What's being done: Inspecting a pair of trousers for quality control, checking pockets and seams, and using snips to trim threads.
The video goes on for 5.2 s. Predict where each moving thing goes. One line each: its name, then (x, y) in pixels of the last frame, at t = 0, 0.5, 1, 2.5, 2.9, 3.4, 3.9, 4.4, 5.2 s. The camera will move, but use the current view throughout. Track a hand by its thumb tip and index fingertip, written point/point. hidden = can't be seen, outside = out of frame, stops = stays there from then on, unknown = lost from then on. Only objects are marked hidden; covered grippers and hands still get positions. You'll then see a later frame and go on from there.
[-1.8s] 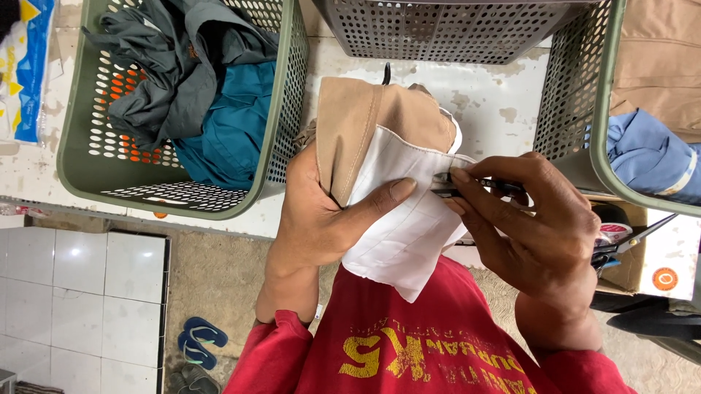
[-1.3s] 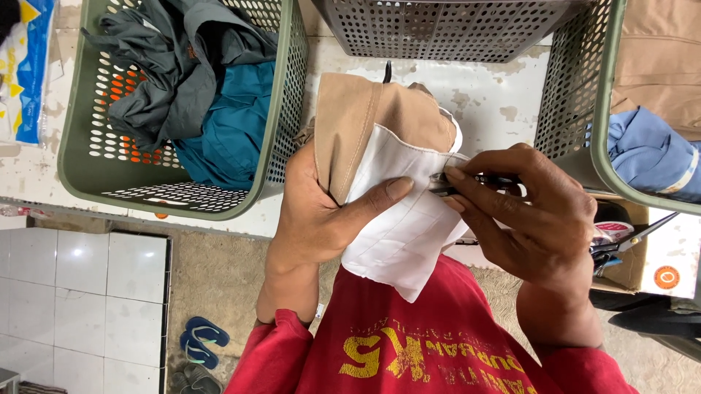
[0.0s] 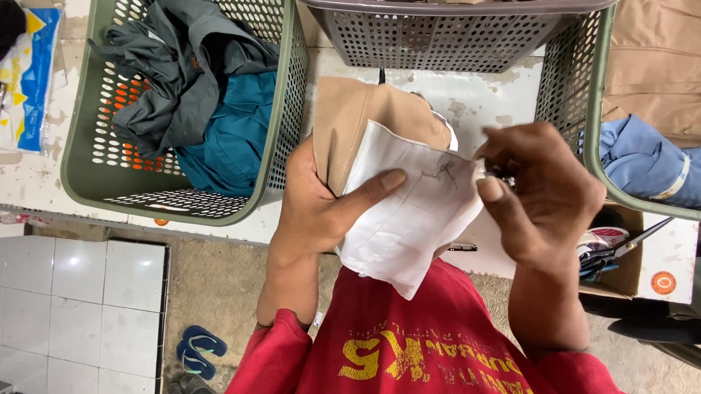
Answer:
tan trousers with white pockets: (392, 175) (397, 175) (373, 149) (393, 162) (394, 124) (400, 128) (429, 107) (401, 121) (400, 143)
black thread snips: (498, 175) (502, 173) (548, 206) (514, 165) (435, 227) (521, 158) (579, 89) (437, 190) (487, 109)
left hand: (400, 173)/(386, 130) (406, 168)/(392, 120) (359, 117)/(343, 83) (369, 161)/(358, 122) (368, 68)/(349, 39) (361, 75)/outside (360, 95)/(324, 131) (356, 68)/(326, 119) (378, 153)/(367, 136)
right hand: (483, 179)/(490, 134) (451, 139)/(455, 153) (528, 209)/(526, 225) (473, 152)/(463, 141) (376, 205)/(418, 168) (467, 126)/(468, 129) (523, 71)/(520, 71) (402, 161)/(423, 129) (428, 96)/(432, 99)

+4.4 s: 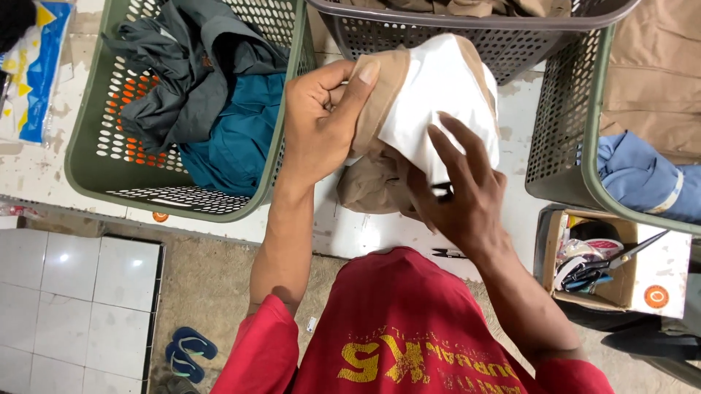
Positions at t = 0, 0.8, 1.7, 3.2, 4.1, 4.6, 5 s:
tan trousers with white pockets: (414, 120) (410, 144) (390, 123) (409, 136) (400, 149) (409, 152) (405, 147)
black thread snips: (444, 192) (496, 113) (512, 83) (495, 74) (506, 75) (498, 123) (488, 136)
left hand: (374, 67)/(341, 116) (389, 152)/(377, 136) (324, 15)/(281, 63) (394, 116)/(382, 92) (345, 114)/(333, 149) (392, 132)/(343, 47) (412, 172)/(407, 156)
right hand: (409, 163)/(432, 131) (440, 99)/(443, 102) (452, 101)/(478, 91) (443, 76)/(460, 98) (450, 91)/(485, 106) (443, 135)/(435, 137) (442, 154)/(431, 154)

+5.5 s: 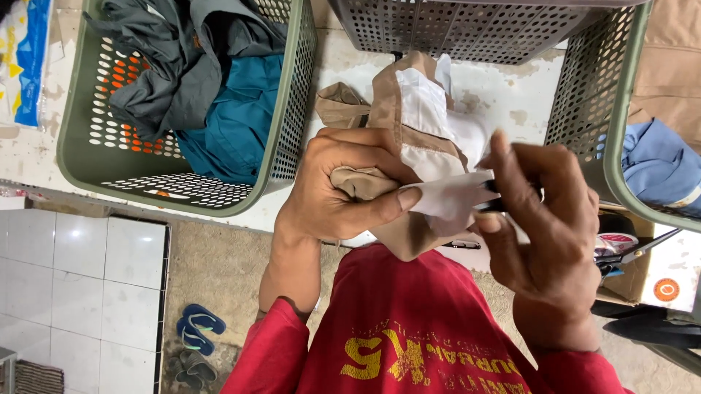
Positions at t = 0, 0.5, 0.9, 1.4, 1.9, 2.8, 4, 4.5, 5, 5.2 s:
tan trousers with white pockets: (411, 159) (415, 159) (418, 161) (420, 162) (420, 159) (410, 176) (426, 155) (415, 150) (435, 140) (441, 134)
black thread snips: (498, 197) (486, 208) (484, 211) (484, 209) (492, 207) (509, 177) (574, 121) (483, 130) (526, 73) (549, 55)
left hand: (421, 193)/(416, 185) (427, 209)/(427, 198) (425, 210)/(428, 199) (425, 208)/(431, 197) (425, 208)/(428, 194) (412, 171)/(417, 157) (351, 155)/(350, 141) (373, 133)/(369, 110) (385, 110)/(381, 92) (428, 130)/(420, 109)
right hand: (486, 219)/(496, 143) (457, 209)/(456, 193) (457, 209)/(451, 195) (457, 200)/(451, 195) (453, 209)/(455, 197) (452, 155)/(458, 142) (527, 88)/(528, 110) (410, 145)/(437, 56) (451, 57)/(499, 99) (470, 32)/(515, 82)

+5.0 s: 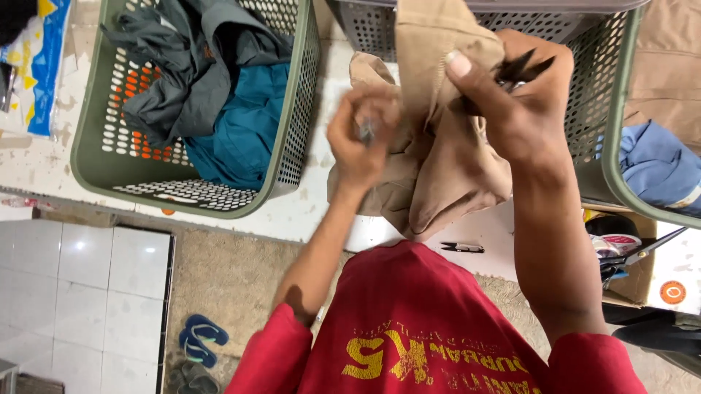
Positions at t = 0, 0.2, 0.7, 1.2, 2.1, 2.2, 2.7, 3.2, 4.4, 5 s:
tan trousers with white pockets: (438, 137) (444, 134) (445, 134) (409, 146) (419, 136) (422, 139) (419, 152) (417, 155) (421, 167) (419, 168)
black thread snips: (521, 71) (542, 54) (589, 32) (471, 171) (519, 200) (513, 196) (505, 203) (513, 194) (493, 208) (486, 206)
left hand: (390, 111)/(386, 94) (431, 133)/(423, 112) (395, 127)/(395, 143) (389, 110)/(393, 127) (444, 205)/(431, 139) (449, 193)/(432, 126) (452, 192)/(447, 142) (446, 196)/(450, 159) (444, 211)/(449, 179) (446, 211)/(449, 179)
right hand: (451, 58)/(497, 97) (469, 35)/(511, 80) (526, 7)/(543, 48) (405, 171)/(424, 130) (450, 211)/(453, 189) (456, 200)/(457, 184) (443, 198)/(453, 189) (492, 202)/(494, 168) (475, 217)/(482, 196) (470, 206)/(473, 196)

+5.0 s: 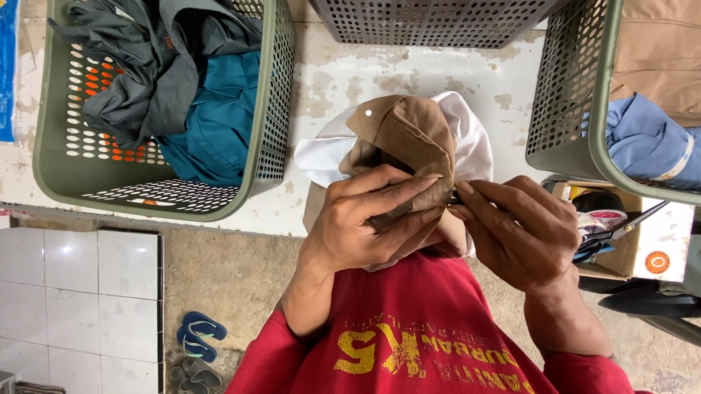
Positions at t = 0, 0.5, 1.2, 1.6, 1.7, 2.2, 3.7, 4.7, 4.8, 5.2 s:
black thread snips: (471, 200) (466, 200) (463, 196) (459, 196) (459, 196) (484, 181) (480, 184) (501, 203) (495, 201) (473, 204)
left hand: (431, 208)/(432, 175) (433, 208)/(432, 174) (419, 198)/(426, 167) (419, 198)/(425, 167) (419, 197)/(426, 165) (421, 192)/(423, 159) (403, 181)/(388, 128) (424, 185)/(426, 169) (411, 186)/(416, 166) (416, 198)/(422, 183)
right hand: (455, 202)/(458, 190) (453, 200)/(456, 191) (447, 199)/(454, 188) (448, 198)/(453, 189) (448, 198)/(453, 190) (486, 187)/(482, 159) (425, 174)/(427, 174) (443, 189)/(442, 188) (446, 197)/(446, 169) (464, 221)/(459, 174)

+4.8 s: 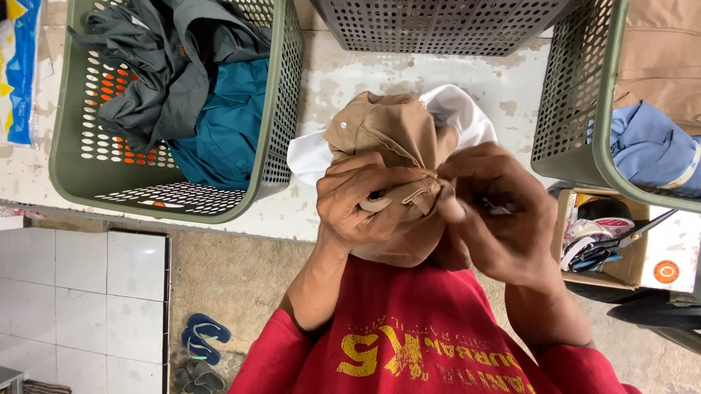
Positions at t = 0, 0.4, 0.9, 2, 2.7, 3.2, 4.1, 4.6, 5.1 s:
black thread snips: (495, 205) (472, 207) (477, 219) (467, 223) (467, 217) (467, 220) (477, 225) (447, 228) (479, 184)
left hand: (412, 189)/(417, 170) (418, 201)/(424, 186) (421, 200)/(425, 196) (414, 217)/(422, 200) (415, 212)/(418, 195) (413, 215)/(419, 195) (413, 185)/(411, 178) (413, 189)/(405, 182) (408, 184)/(403, 173)
right hand: (447, 201)/(447, 174) (463, 224)/(459, 178) (452, 232)/(458, 196) (443, 226)/(455, 207) (451, 230)/(459, 200) (445, 225)/(454, 206) (431, 194)/(442, 176) (431, 168)/(434, 178) (476, 199)/(478, 138)

